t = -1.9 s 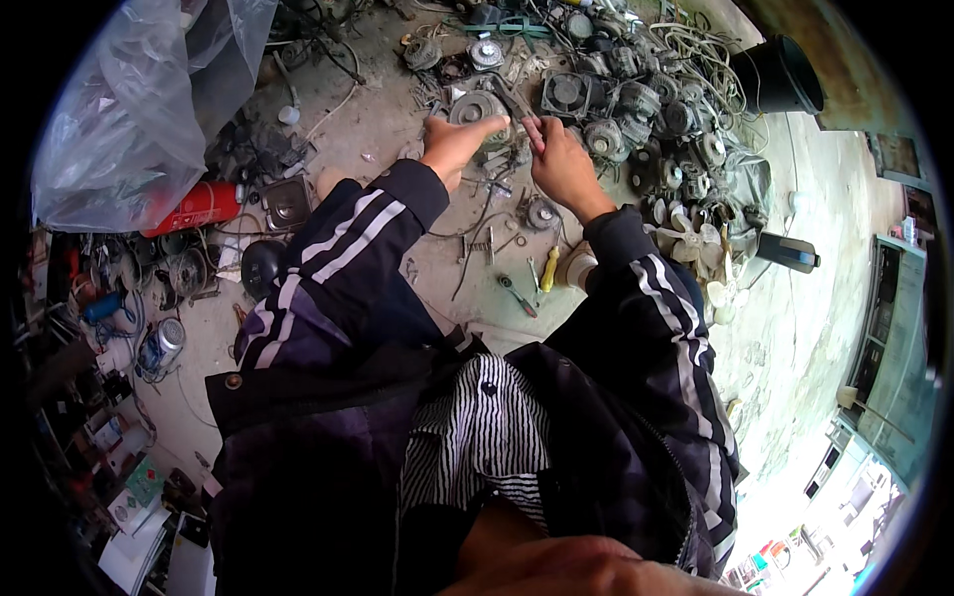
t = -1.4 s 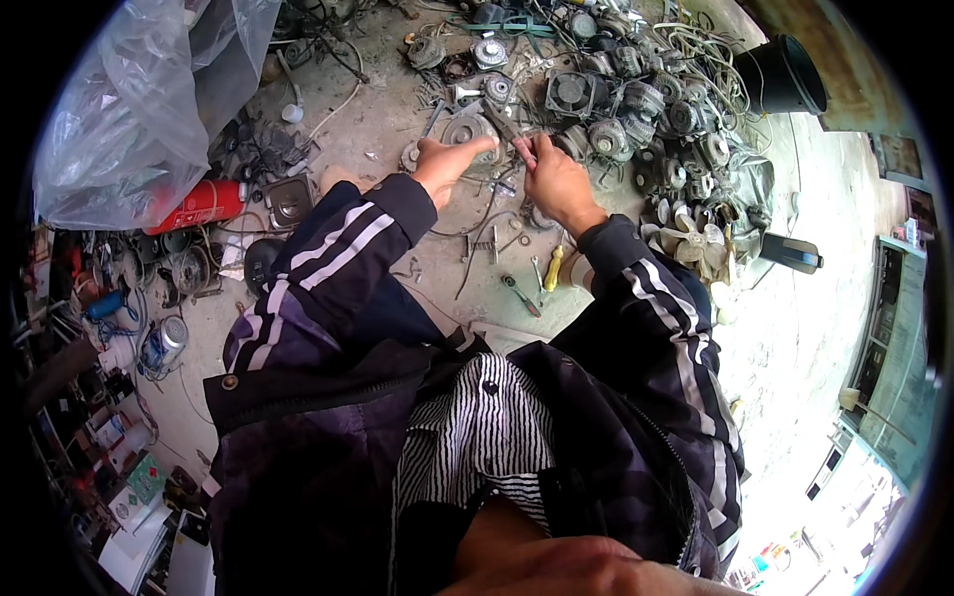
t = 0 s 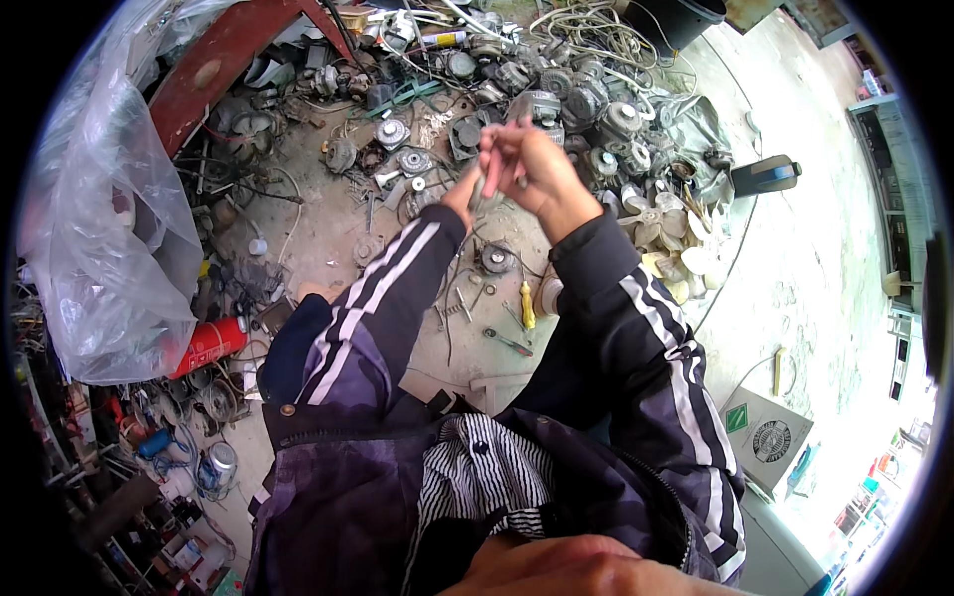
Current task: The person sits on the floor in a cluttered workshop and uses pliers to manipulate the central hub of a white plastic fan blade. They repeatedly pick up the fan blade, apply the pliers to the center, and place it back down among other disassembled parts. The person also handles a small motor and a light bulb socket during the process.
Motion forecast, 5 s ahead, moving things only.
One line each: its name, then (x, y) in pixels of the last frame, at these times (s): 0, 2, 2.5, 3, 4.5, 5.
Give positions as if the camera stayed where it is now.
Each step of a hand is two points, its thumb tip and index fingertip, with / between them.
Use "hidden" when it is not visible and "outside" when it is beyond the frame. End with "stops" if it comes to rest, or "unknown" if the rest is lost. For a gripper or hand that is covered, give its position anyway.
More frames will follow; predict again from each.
left hand: (500, 202)/(499, 162) (446, 328)/(447, 325) (455, 327)/(454, 324) (462, 327)/(464, 324) (341, 171)/(340, 170) (295, 165)/(297, 166)
right hand: (498, 129)/(493, 126) (605, 345)/(618, 345) (653, 318)/(669, 314) (683, 327)/(703, 319) (431, 225)/(411, 191) (441, 228)/(428, 191)

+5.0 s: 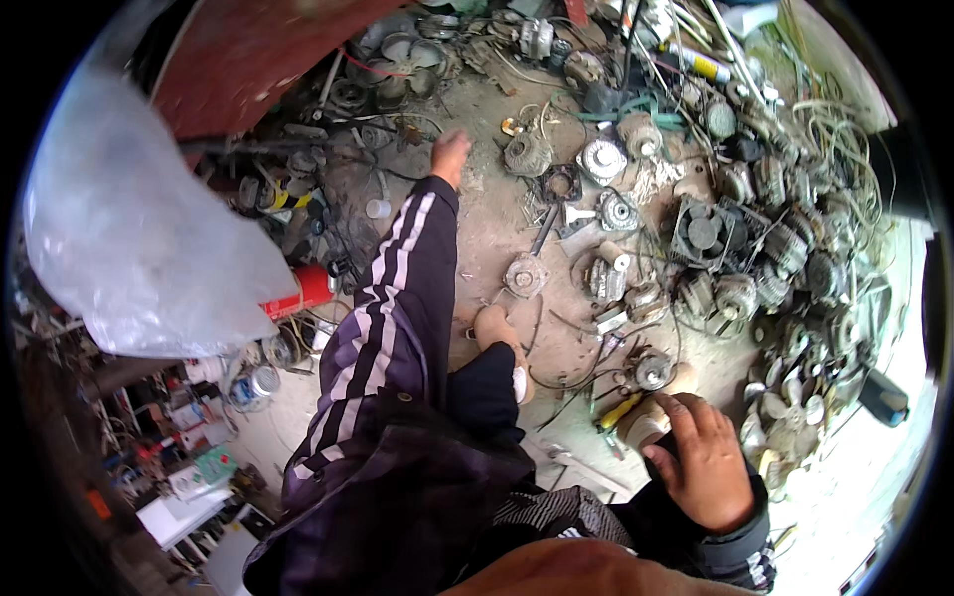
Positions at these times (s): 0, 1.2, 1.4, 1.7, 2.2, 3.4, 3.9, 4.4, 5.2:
dusty beige fan blade: (410, 63) (410, 63) (410, 63) (413, 64) (412, 67) (743, 264) (785, 408) stops
white plastic fan blade: hidden hidden hidden hidden hidden (393, 58) (388, 55) (447, 103) (559, 288)
left hand: (464, 133)/(464, 131) (384, 123)/(393, 121) (382, 109)/(389, 105) (381, 98)/(391, 97) (402, 105)/(412, 103) (414, 89)/(419, 85) (404, 89)/(401, 92) (436, 109)/(427, 114) (514, 272)/(520, 267)
right hand: (657, 451)/(671, 397) (723, 482)/(739, 477) (724, 487)/(740, 483) (769, 490)/(784, 487) (808, 272)/(809, 250) (769, 305)/(765, 305) (797, 527)/(789, 529) (783, 465)/(784, 457) (714, 383)/(725, 344)

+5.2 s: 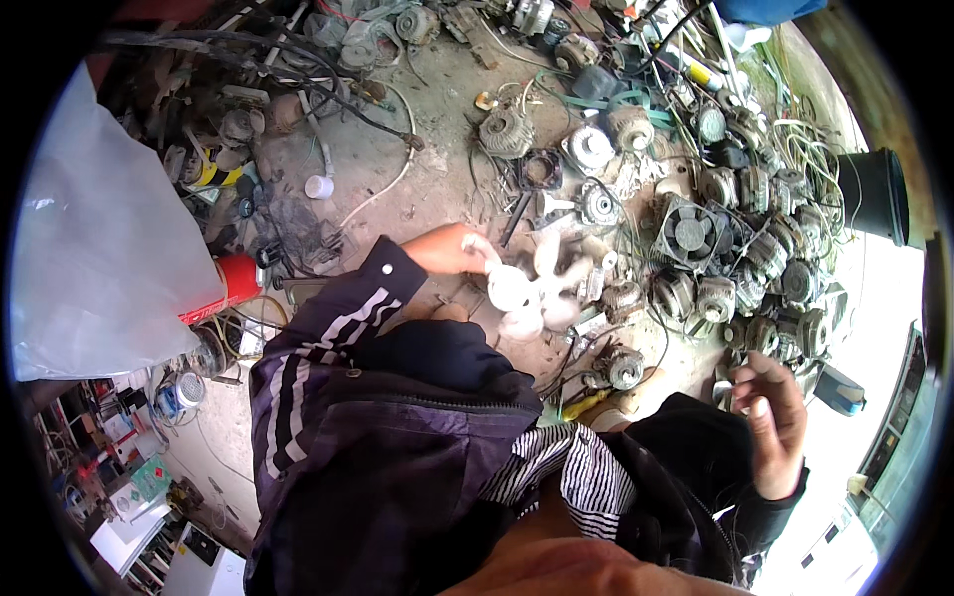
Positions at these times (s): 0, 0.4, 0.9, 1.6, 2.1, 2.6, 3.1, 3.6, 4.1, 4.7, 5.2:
white plastic fan blade: (540, 286) (539, 334) stops
dusty motor with mounting bracket: (417, 25) (417, 25) (421, 24) (456, 144) (471, 217) stops
dark round motor: hidden hidden hidden (507, 37) (507, 37) (507, 37) (478, 47) (441, 117) (447, 128) (424, 147) (412, 158)
silver fan motor: (531, 15) (531, 15) (531, 15) (531, 15) (531, 15) (531, 15) (531, 15) (531, 15) (531, 15) (536, 69) (541, 153)
left hand: (487, 265)/(493, 260) (485, 66)/(473, 48) (457, 58)/(455, 56) (460, 216)/(460, 212) (474, 289)/(472, 275) (462, 88)/(434, 80) (452, 95)/(440, 88) (404, 73)/(379, 75) (456, 116)/(415, 97) (539, 45)/(525, 40) (542, 162)/(535, 156)
right hand: (757, 398)/(755, 356) (715, 420)/(718, 388) (700, 448)/(706, 417) (697, 402)/(704, 370) (701, 405)/(707, 375) (698, 431)/(708, 398) (698, 434)/(707, 398) (700, 434)/(709, 399) (704, 417)/(712, 387) (714, 462)/(716, 436) (702, 441)/(712, 411)

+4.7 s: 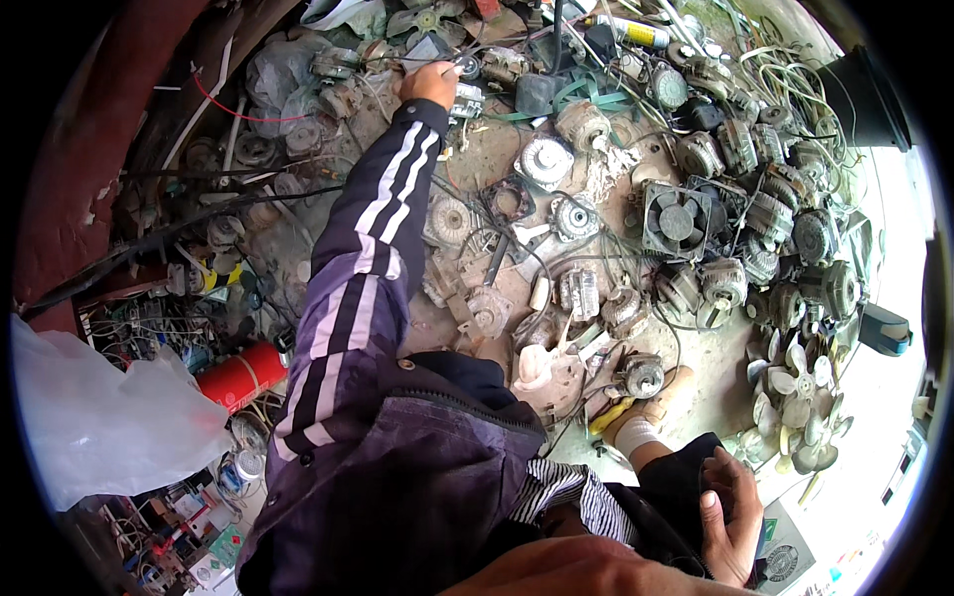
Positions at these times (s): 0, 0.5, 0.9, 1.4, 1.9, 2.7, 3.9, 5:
silver fan motor: (464, 98) (486, 191) (513, 279) stops
grey motor with black cord: hidden hidden (372, 59) (372, 59) (372, 59) (464, 196) (496, 207) (496, 207)
small rusty motor with pale wire: hidden hidden (336, 102) (336, 102) (336, 102) hidden (326, 105) (434, 195)
left hand: (460, 71)/(447, 68) (487, 202)/(482, 195) (468, 90)/(445, 60) (446, 79)/(442, 60) (431, 74)/(423, 74) (598, 286)/(606, 287) (367, 83)/(376, 86) (438, 217)/(441, 222)
right hand: (713, 495)/(721, 459) (697, 474)/(714, 433) (698, 477)/(711, 437) (700, 497)/(713, 461) (701, 492)/(715, 455) (673, 474)/(692, 426) (696, 483)/(711, 450) (698, 438)/(701, 393)

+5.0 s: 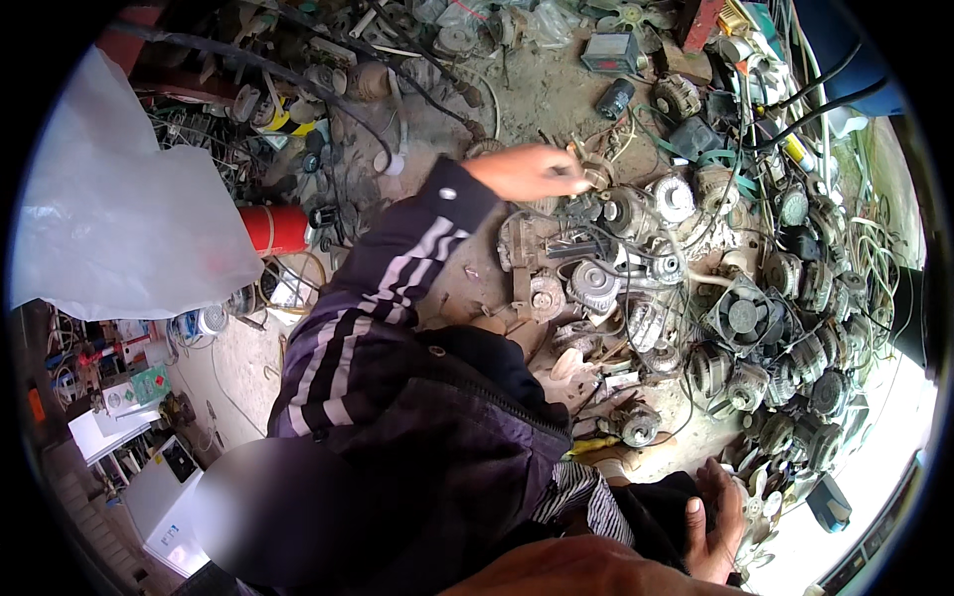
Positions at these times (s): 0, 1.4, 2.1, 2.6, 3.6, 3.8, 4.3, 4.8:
grey metal motor: hidden (398, 138) (594, 272) stops
large ribbed grey motor: hidden hidden hidden hidden (587, 288) (632, 320) stops
left hand: (581, 191)/(570, 194) (409, 154)/(413, 147) (468, 210)/(458, 210) (441, 76)/(433, 66) (528, 274)/(543, 263) (500, 233)/(497, 223) (442, 195)/(431, 178) (427, 197)/(424, 194)
right hand: (695, 503)/(712, 467) (692, 499)/(709, 466) (691, 492)/(709, 459) (676, 498)/(701, 466) (691, 479)/(711, 447) stops

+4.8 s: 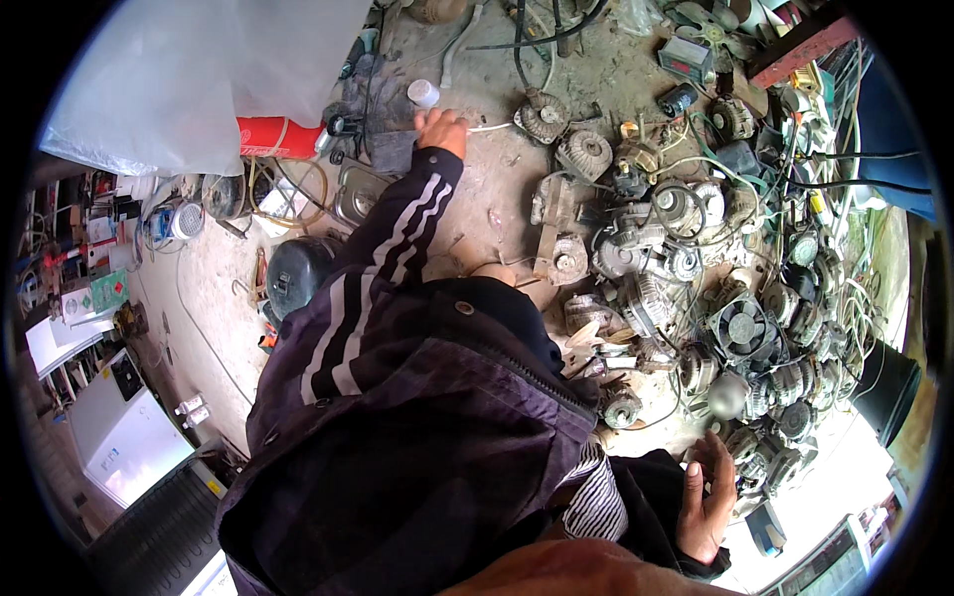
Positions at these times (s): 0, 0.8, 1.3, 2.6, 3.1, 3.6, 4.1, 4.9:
curved white cable: (484, 128) (358, 110) (791, 176) hidden hidden hidden hidden hidden
motor with fan blade and black cord: hidden hidden hidden hidden hidden hidden (547, 227) (583, 234)
left hand: (465, 132)/(462, 129) (219, 166)/(223, 150) (401, 140)/(414, 108) (376, 110)/(369, 105) (373, 83)/(365, 84) outside (535, 198)/(550, 192) (452, 104)/(461, 110)
right hand: (694, 463)/(710, 435) (614, 176)/(622, 138) (684, 227)/(667, 234) (773, 245)/(774, 224) (678, 231)/(679, 211) (700, 250)/(700, 236) (647, 262)/(650, 193) (684, 251)/(670, 258)

